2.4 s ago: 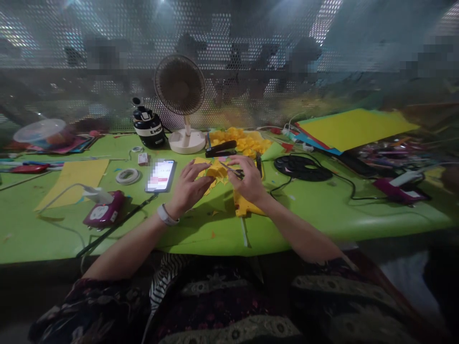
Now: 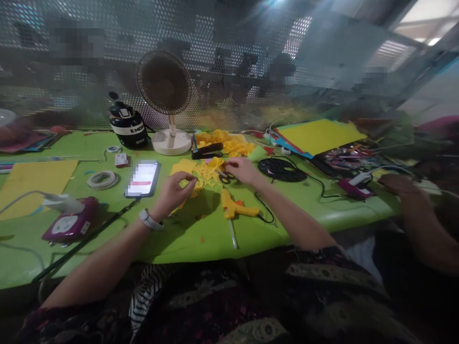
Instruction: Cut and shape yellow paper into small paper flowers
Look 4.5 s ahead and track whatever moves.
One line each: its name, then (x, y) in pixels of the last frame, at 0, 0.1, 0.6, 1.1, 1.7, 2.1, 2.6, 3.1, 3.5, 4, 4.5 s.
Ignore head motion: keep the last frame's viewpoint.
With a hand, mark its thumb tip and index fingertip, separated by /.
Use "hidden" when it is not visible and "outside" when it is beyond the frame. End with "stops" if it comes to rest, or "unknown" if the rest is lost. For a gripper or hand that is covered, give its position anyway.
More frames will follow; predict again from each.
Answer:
yellow paper flower: (216, 164) (228, 156) (235, 149) stops
small yellow paper piece: (184, 166) (184, 166) (184, 166) (184, 166) (181, 171) (179, 152) (193, 165) (205, 172) (200, 171) (206, 172) (208, 173)
left hand: (196, 181)/(195, 182) (196, 180)/(194, 181) (195, 179)/(194, 181) (185, 167)/(186, 168) (177, 161)/(179, 162) (178, 157)/(183, 166) (195, 172)/(198, 171) (204, 181)/(204, 177) (204, 181)/(205, 178) (204, 182)/(206, 180) (205, 181)/(202, 169)
right hand: (226, 168)/(224, 172) (233, 164)/(231, 168) (242, 152)/(241, 157) (237, 146)/(236, 147) (190, 174)/(189, 167) (192, 153)/(192, 156) (204, 177)/(205, 179) (206, 178)/(211, 181) (206, 178)/(211, 181) (205, 178)/(211, 182) (207, 174)/(217, 184)

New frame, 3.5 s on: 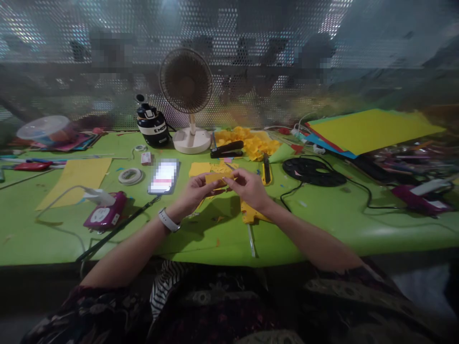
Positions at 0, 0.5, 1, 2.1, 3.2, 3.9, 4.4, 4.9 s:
left hand: (222, 182)/(223, 179) (221, 183)/(223, 181) (223, 183)/(220, 170) (223, 182)/(218, 171) (220, 190)/(219, 176) (219, 189)/(218, 174) (213, 183)/(212, 168) (217, 174)/(211, 181)
right hand: (223, 179)/(229, 183) (223, 179)/(229, 183) (225, 175)/(235, 186) (220, 183)/(229, 190) (222, 193)/(222, 189) (226, 189)/(234, 190) (227, 183)/(237, 185) (220, 193)/(223, 195)

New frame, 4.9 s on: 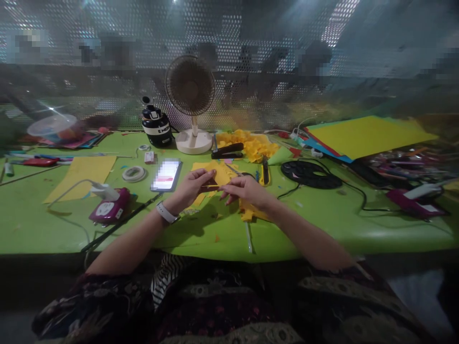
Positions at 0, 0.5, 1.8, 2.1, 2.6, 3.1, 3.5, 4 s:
left hand: (217, 171)/(212, 178) (219, 178)/(212, 184) (224, 182)/(227, 186) (224, 182)/(226, 187) (228, 188)/(225, 194) (228, 190)/(225, 195) (225, 188)/(222, 193) (224, 183)/(219, 189)
right hand: (220, 190)/(222, 192) (227, 187)/(218, 189) (224, 180)/(228, 182) (225, 180)/(230, 181) (227, 180)/(230, 183) (226, 179)/(231, 184) (222, 183)/(233, 191) (224, 180)/(232, 189)

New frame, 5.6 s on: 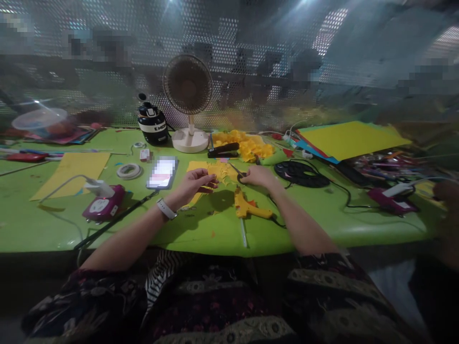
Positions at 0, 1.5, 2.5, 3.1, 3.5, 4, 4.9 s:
small yellow paper piece: (213, 179) (206, 165) (205, 167) (205, 165) (205, 166) (205, 166) (208, 168)
black-handled scissors: (239, 173) (226, 177) stops
left hand: (216, 176)/(210, 179) (208, 164)/(204, 168) (211, 168)/(205, 173) stops
right hand: (242, 181)/(248, 182) (220, 187)/(225, 184) (218, 187)/(229, 187) stops

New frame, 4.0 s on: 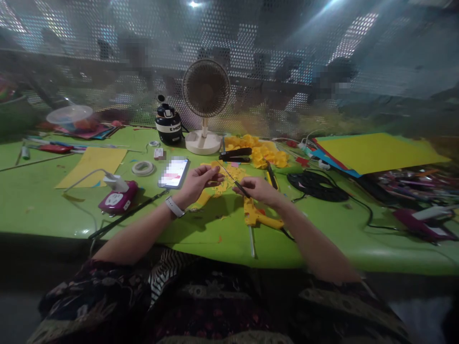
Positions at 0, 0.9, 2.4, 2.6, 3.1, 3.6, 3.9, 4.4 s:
small yellow paper piece: (217, 169) (220, 172) (219, 174) (217, 173) (216, 172) (219, 177) (227, 180) (226, 178)
black-handled scissors: (235, 183) (235, 183) (235, 183) (237, 180) (250, 168) (251, 175) stops
left hand: (220, 168)/(217, 173) (221, 171)/(218, 174) (219, 169)/(216, 174) (218, 168)/(215, 172) (213, 169)/(220, 172) (223, 181)/(222, 166) (226, 182)/(221, 163) (218, 179)/(222, 165)
right hand: (230, 192)/(241, 193) (229, 191)/(240, 194) (229, 192)/(243, 194) (230, 188)/(244, 193) (248, 176)/(256, 179) (251, 180)/(255, 183) (234, 178)/(236, 187) (231, 179)/(236, 187)

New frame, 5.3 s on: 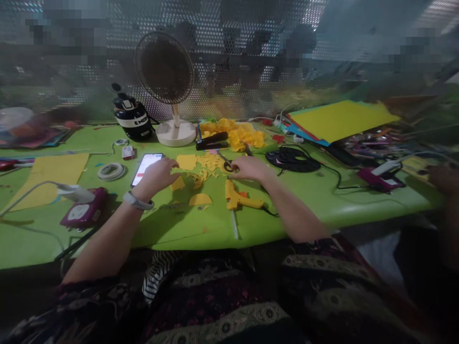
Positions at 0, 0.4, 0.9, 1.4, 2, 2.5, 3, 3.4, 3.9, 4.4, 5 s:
small yellow paper piece: (177, 180) (180, 181) (182, 181) (187, 178) (204, 177) (202, 173) (207, 172) (205, 170) stops
black-handled scissors: (227, 163) (227, 163) (227, 163) (226, 159) (219, 155) stops
left hand: (180, 174)/(179, 170) (186, 173)/(184, 170) (188, 174)/(186, 171) (190, 175)/(189, 172) (203, 170)/(199, 177) (201, 171)/(202, 174) (203, 171)/(201, 174) (202, 168)/(207, 170) (206, 173)/(205, 174) (208, 176)/(202, 160) (206, 175)/(202, 176)
right hand: (233, 175)/(234, 173) (233, 173)/(234, 173) (230, 172)/(232, 173) (233, 165)/(233, 169) (214, 180)/(208, 180) (216, 180)/(200, 178) (209, 179)/(203, 181) (210, 169)/(210, 169) stops

